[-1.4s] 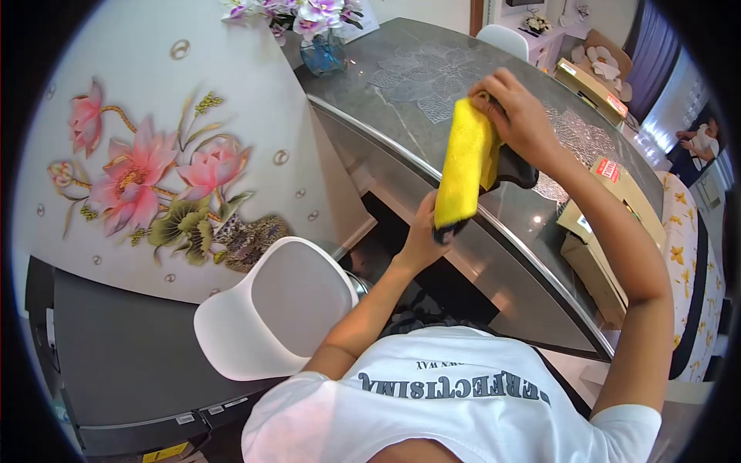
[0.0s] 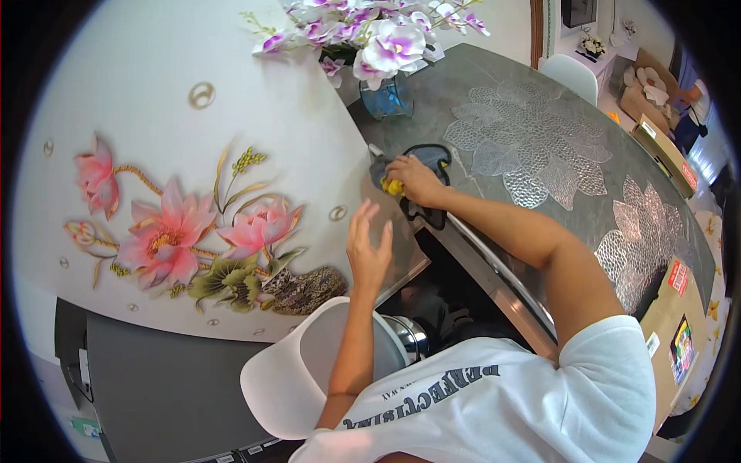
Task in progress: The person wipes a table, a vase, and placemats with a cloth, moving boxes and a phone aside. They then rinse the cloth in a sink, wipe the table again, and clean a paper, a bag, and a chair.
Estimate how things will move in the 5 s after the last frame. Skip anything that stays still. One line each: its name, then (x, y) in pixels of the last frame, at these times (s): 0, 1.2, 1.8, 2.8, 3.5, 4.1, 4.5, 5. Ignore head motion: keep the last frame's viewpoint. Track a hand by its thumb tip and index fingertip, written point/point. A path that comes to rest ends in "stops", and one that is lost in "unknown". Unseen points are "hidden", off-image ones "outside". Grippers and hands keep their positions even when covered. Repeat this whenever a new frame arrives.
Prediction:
yellow and grey cloth: (411, 179) (436, 81) hidden (451, 142) (360, 115) (428, 150) (437, 154) (440, 161)
blue vase of orchids: (383, 79) (404, 83) (398, 92) (435, 68) (437, 73) (408, 74) (386, 75) (383, 76)
left hand: (387, 224)/(376, 205) (401, 97)/(381, 81) (388, 107)/(383, 95) (440, 72)/(432, 65) (433, 80)/(417, 56) (418, 71)/(407, 60) (402, 77)/(384, 66) (402, 78)/(372, 75)
right hand: (404, 187)/(391, 179) (428, 71)/(429, 70) (437, 46)/(436, 51) (445, 165)/(435, 155) (349, 130)/(346, 122) (416, 172)/(406, 162) (424, 177)/(414, 167) (428, 185)/(417, 177)

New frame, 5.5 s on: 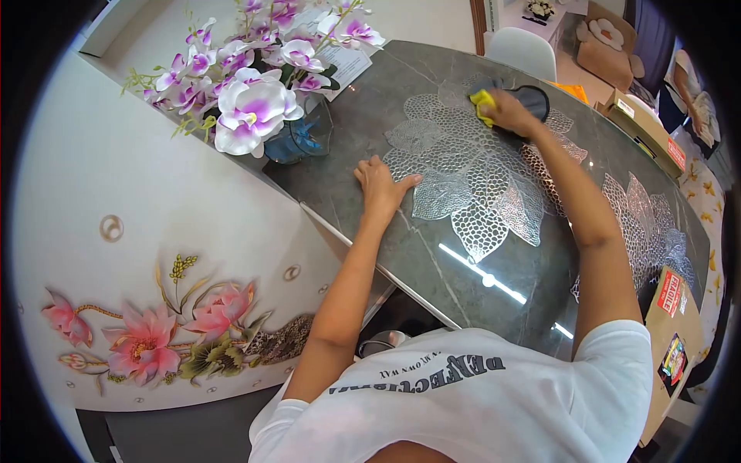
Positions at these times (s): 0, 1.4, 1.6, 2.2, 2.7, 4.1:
yellow and grey cloth: (507, 106) (428, 137) (565, 137) (504, 290) (504, 315) (503, 359)
silver flower-shaped placemat: (475, 168) (363, 300) (319, 390) outside (585, 51) (503, 166)
left hand: (412, 175)/(376, 157) (298, 370)/(284, 340) (280, 433)/(258, 398) outside outside (417, 228)/(377, 199)
right hand: (479, 110)/(482, 98) (420, 166)/(409, 140) (525, 140)/(538, 120) (490, 343)/(469, 302) (504, 380)/(471, 350) (521, 351)/(498, 350)

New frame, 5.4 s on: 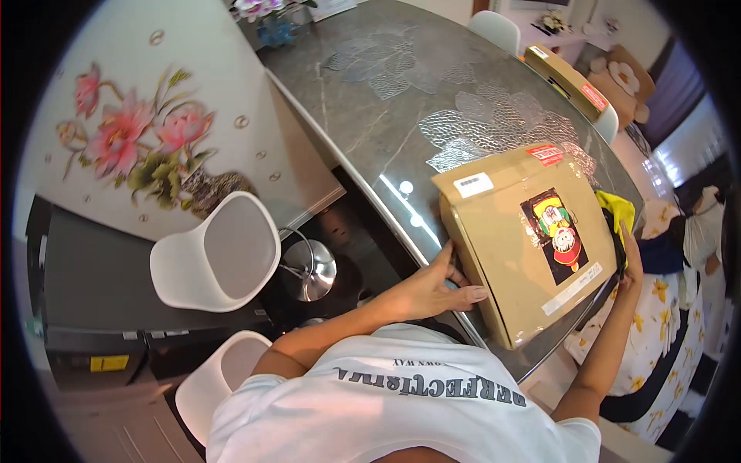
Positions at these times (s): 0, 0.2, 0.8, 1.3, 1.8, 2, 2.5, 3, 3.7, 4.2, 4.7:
yellow and grey cloth: (616, 222) (620, 220) (528, 154) (540, 132) (527, 153) (451, 232) (577, 237) (558, 124) (550, 147) (495, 155) (475, 179)
silver flower-shaped placemat: (500, 127) (500, 127) (500, 127) (500, 127) (500, 127) (516, 168) (519, 176) (296, 145) (226, 198) (239, 195) (239, 192)
cardboard box with colorful sticker: (530, 241) (526, 237) (288, 184) (220, 239) (228, 237) stops
left hand: (481, 289)/(453, 249) (484, 288)/(442, 234) (251, 252)/(259, 235) (226, 268)/(230, 264) (352, 159)/(343, 138) (450, 150)/(426, 121) (463, 148)/(462, 145) (153, 177)/(169, 167) (103, 201)/(108, 179) (127, 179)/(144, 165) (134, 204)/(129, 180)
right hand: (622, 226)/(613, 219) (624, 227)/(617, 218) (548, 142)/(541, 137) (559, 126)/(557, 117) (510, 169)/(513, 149) (457, 260)/(436, 244) (555, 261)/(567, 236) (523, 113)/(534, 102) (519, 144)/(528, 131) (477, 163)/(469, 147) (461, 186)/(453, 167)

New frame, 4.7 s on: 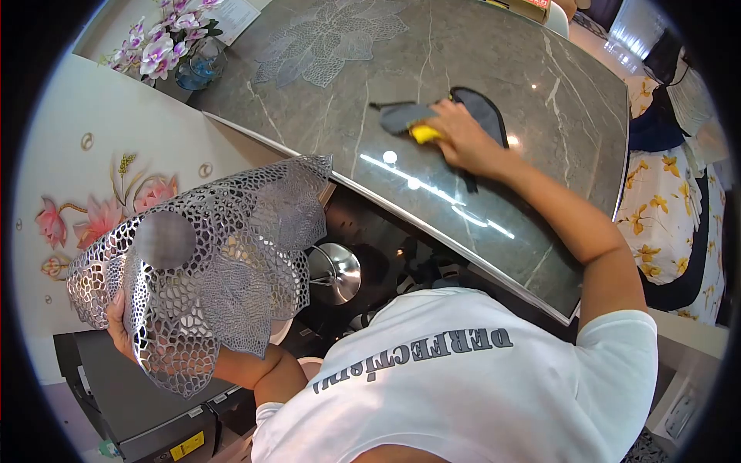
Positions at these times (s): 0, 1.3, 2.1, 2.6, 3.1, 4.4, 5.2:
yellow and grey cloth: (449, 125) (467, 14) (528, 224) (446, 78) (385, 120) outside outside
silver flower-shaped placemat: (203, 266) (180, 124) outside (319, 54) (298, 70) hidden hidden
left hand: (132, 312)/(116, 292) (65, 201)/(69, 169) outside (284, 93)/(275, 93) (275, 222)/(248, 223) outside outside
right hand: (438, 138)/(421, 123) (441, 13)/(449, 8) (510, 251)/(510, 213) (418, 95)/(409, 79) (372, 137)/(355, 129) outside outside

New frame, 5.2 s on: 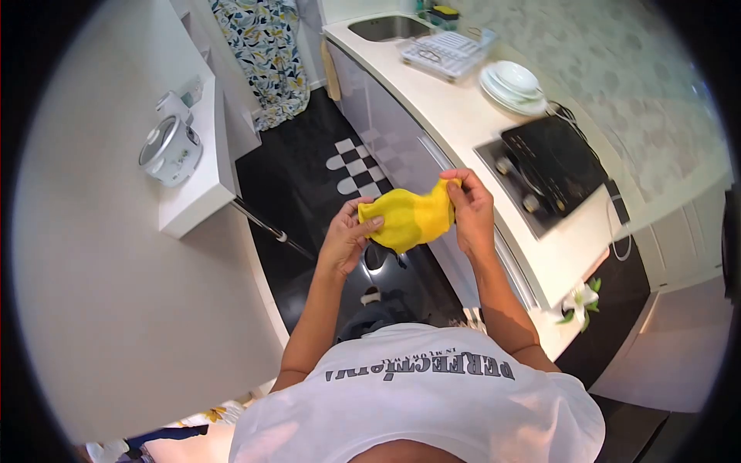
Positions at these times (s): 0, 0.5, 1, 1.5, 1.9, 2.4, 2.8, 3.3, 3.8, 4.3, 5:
yellow and grey cloth: (408, 216) (337, 95) (342, 25) (367, 10) (388, 5) (394, 9) (388, 10) (362, 28) (357, 13) (349, 113) outside
left hand: (380, 219)/(371, 200) (342, 89)/(348, 77) (349, 21)/(339, 9) outside outside (405, 1)/(408, 1) (401, 2)/(403, 3) (377, 22)/(375, 21) outside (388, 90)/(399, 110) outside
right hand: (449, 185)/(442, 177) (345, 82)/(348, 68) (342, 11)/(343, 15) (411, 13)/(414, 8) (417, 14)/(420, 8) (417, 10)/(422, 5) (419, 17)/(420, 9) (385, 9)/outside (363, 19)/(374, 13) (373, 85)/(393, 84) outside

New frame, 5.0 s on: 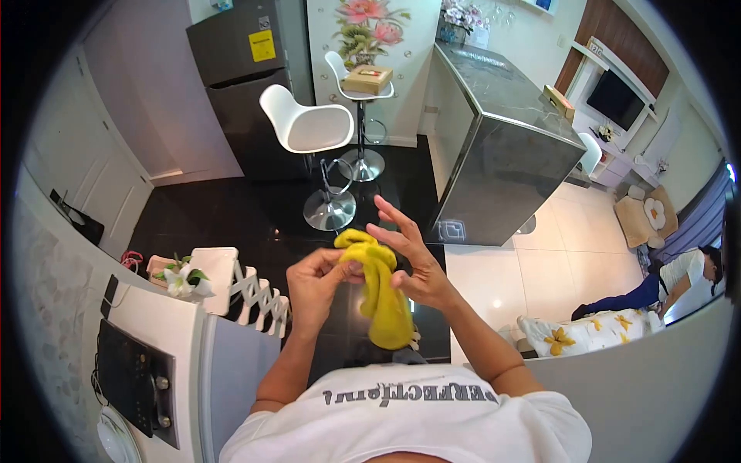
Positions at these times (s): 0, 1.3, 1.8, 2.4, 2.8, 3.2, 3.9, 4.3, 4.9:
yellow and grey cloth: (380, 287) (465, 78) (486, 93) (512, 98) (534, 107) (538, 115) (577, 138) (531, 96) (565, 140)
left hand: (356, 263)/(355, 255) (490, 98)/(474, 91) (481, 101)/(470, 91) (475, 104)/(463, 96) (477, 104)/(466, 96) (548, 90)/(539, 83) (567, 93)/(551, 84) (562, 103)/(551, 96) (548, 108)/(541, 102)
right hand: (387, 291)/(366, 236) (458, 72)/(456, 67) (486, 97)/(476, 88) (511, 99)/(504, 91) (532, 105)/(526, 100) (539, 115)/(529, 107) (581, 143)/(567, 131) (536, 95)/(532, 95) (562, 139)/(555, 130)

